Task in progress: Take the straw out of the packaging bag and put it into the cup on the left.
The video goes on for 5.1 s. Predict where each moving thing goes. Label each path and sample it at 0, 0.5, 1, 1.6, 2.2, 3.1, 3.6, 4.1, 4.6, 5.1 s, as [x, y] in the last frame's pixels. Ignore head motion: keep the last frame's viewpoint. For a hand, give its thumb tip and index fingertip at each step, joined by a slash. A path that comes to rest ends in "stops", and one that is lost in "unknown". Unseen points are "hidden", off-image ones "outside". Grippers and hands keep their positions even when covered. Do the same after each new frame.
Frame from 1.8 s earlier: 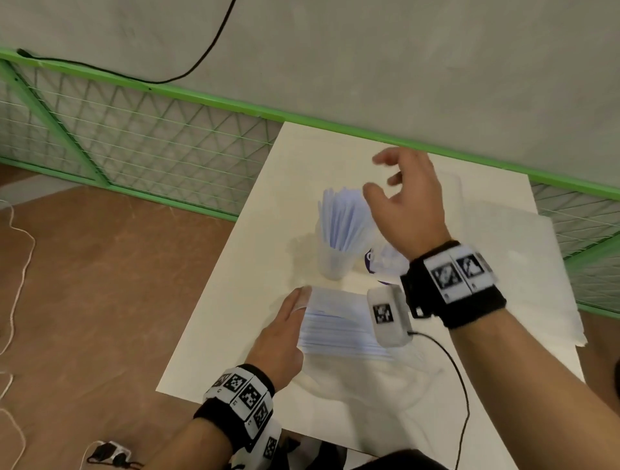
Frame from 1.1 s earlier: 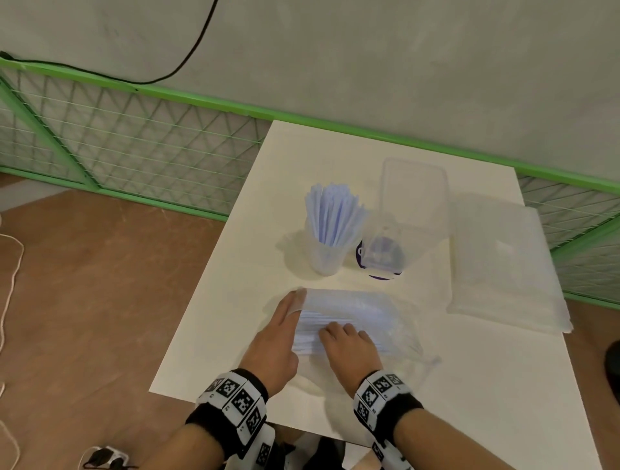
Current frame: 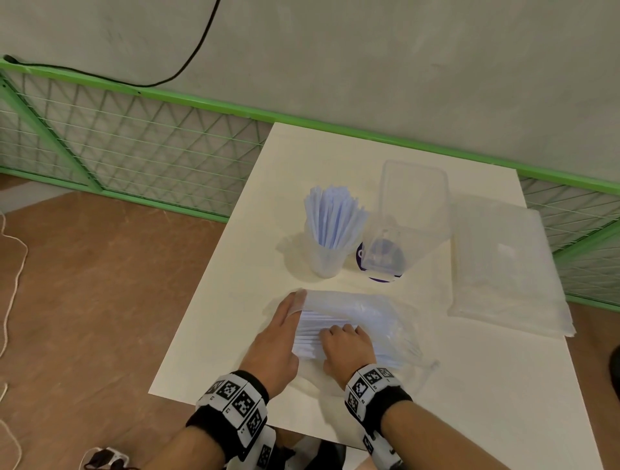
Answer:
bunch of pale blue straws: hidden hidden hidden [364, 348] [361, 327] hidden hidden hidden hidden hidden
right hand: [335, 351]/[328, 338] [331, 350]/[326, 338] [329, 354]/[329, 344] [333, 345]/[338, 352] [348, 329]/[351, 333] [317, 208]/[335, 171] [321, 329]/[310, 335] [343, 379]/[335, 351] [336, 345]/[328, 323] [333, 343]/[325, 317]

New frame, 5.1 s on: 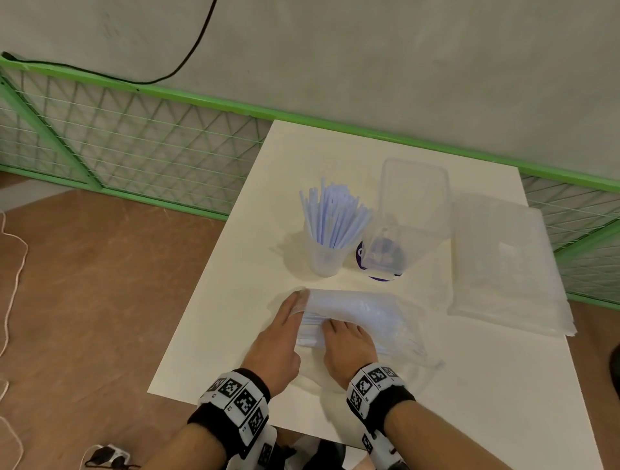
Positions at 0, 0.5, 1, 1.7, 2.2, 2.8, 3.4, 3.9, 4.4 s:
clear plastic straw bag: [362, 331] [362, 332] [363, 336] [359, 336] [359, 337] [356, 340] stops
bunch of pale blue straws: hidden hidden hidden [338, 361] [364, 350] [375, 298] [344, 203] hidden hidden
right hand: [333, 343]/[324, 317] [331, 343]/[323, 311] [328, 358]/[327, 342] [328, 367]/[328, 350] [341, 350]/[345, 351] [370, 288]/[373, 291] [333, 196]/[340, 185] [320, 236]/[331, 193] [301, 223]/[310, 183]

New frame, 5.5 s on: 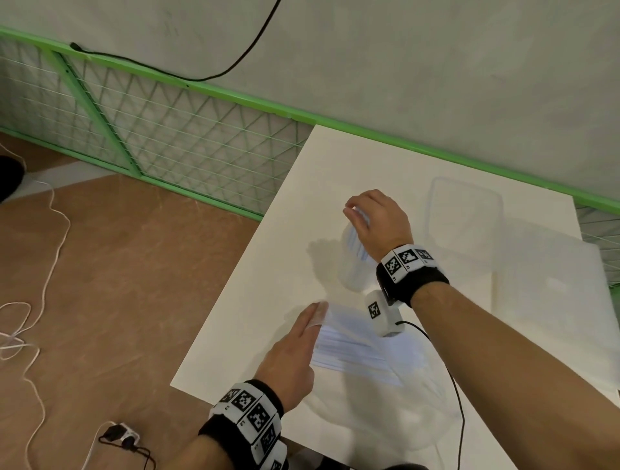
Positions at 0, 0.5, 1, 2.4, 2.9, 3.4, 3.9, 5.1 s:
clear plastic straw bag: [376, 364] [377, 369] [399, 367] [396, 368] [391, 364] [388, 361] [383, 357] [388, 362]
bunch of pale blue straws: hidden hidden hidden hidden [358, 370] [397, 369] [416, 380] hidden
left hand: [296, 367]/[323, 303] [301, 366]/[325, 303] [322, 376]/[347, 307] [317, 379]/[334, 318] [311, 375]/[327, 314] [314, 365]/[329, 306] [312, 355]/[328, 299] [316, 352]/[339, 299]
right hand: [349, 208]/[349, 207] [351, 208]/[347, 194] [361, 386]/[342, 359] [355, 361]/[347, 344] [352, 373]/[354, 357] [367, 363]/[376, 373] [398, 378]/[409, 390] [367, 219]/[392, 171]

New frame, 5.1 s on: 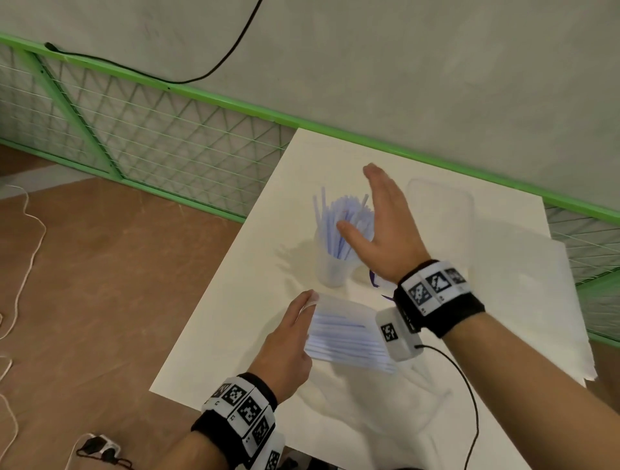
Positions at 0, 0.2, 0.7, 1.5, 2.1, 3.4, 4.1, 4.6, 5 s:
clear plastic straw bag: [366, 359] [367, 360] [368, 360] [366, 362] [375, 354] [380, 359] [369, 357] stops
left hand: [297, 351]/[319, 298] [300, 351]/[321, 299] [298, 355]/[318, 298] [294, 360]/[318, 304] [296, 365]/[336, 304] [301, 380]/[326, 311] [293, 366]/[315, 299] [297, 366]/[318, 299] [298, 360]/[320, 293]
right hand: [343, 219]/[367, 172] [333, 240]/[343, 196] [331, 222]/[348, 177] [313, 239]/[317, 204] [343, 364]/[329, 370] [344, 367]/[339, 356] [344, 346]/[359, 369] [338, 341]/[341, 346] [355, 339]/[377, 358]

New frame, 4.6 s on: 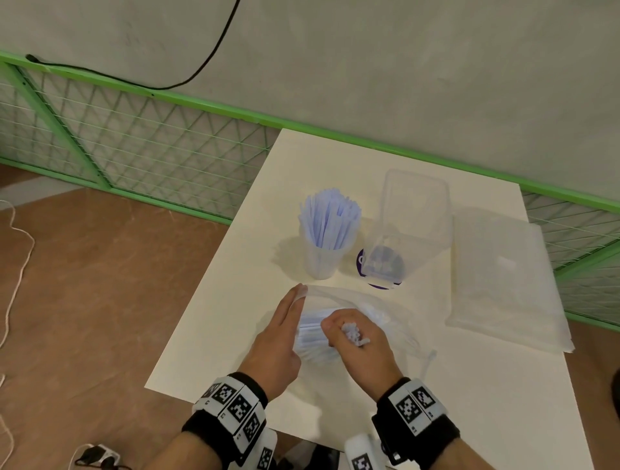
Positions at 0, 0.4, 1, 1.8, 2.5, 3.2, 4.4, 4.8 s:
bunch of pale blue straws: [351, 335] [351, 328] [372, 234] hidden hidden hidden hidden hidden
right hand: [324, 324]/[328, 329] [340, 321]/[361, 337] [363, 225]/[364, 225] [328, 196]/[345, 155] [300, 239]/[308, 197] [322, 280]/[307, 285] [336, 359]/[329, 346] [330, 351]/[326, 344]

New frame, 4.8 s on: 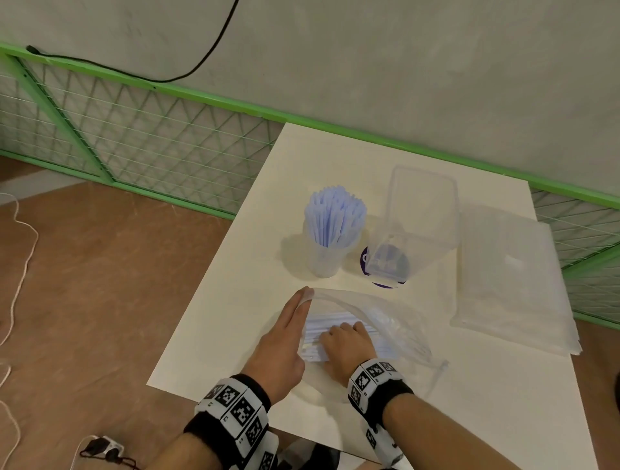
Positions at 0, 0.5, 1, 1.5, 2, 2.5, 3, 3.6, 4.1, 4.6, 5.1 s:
clear plastic straw bag: [370, 337] [362, 330] [366, 329] [362, 333] [365, 333] [362, 334] [362, 335] [356, 337] [354, 338] [353, 341] [372, 328]
bunch of pale blue straws: hidden [374, 324] [375, 322] [370, 208] [356, 198] hidden hidden hidden hidden hidden hidden
left hand: [294, 356]/[314, 290] [288, 344]/[307, 280] [294, 341]/[313, 279] [294, 344]/[315, 282] [294, 342]/[315, 280] [292, 343]/[314, 281] [292, 344]/[314, 281] [288, 347]/[314, 283] [285, 348]/[310, 284] [287, 353]/[312, 289] [293, 351]/[321, 284]
right hand: [333, 350]/[329, 343] [347, 317]/[362, 335] [354, 321]/[366, 337] [372, 186]/[373, 189] [344, 183]/[351, 188] [331, 223]/[343, 181] [336, 230]/[332, 195] [315, 241]/[319, 197] [325, 245]/[329, 206] [316, 228]/[328, 187] [337, 343]/[315, 329]

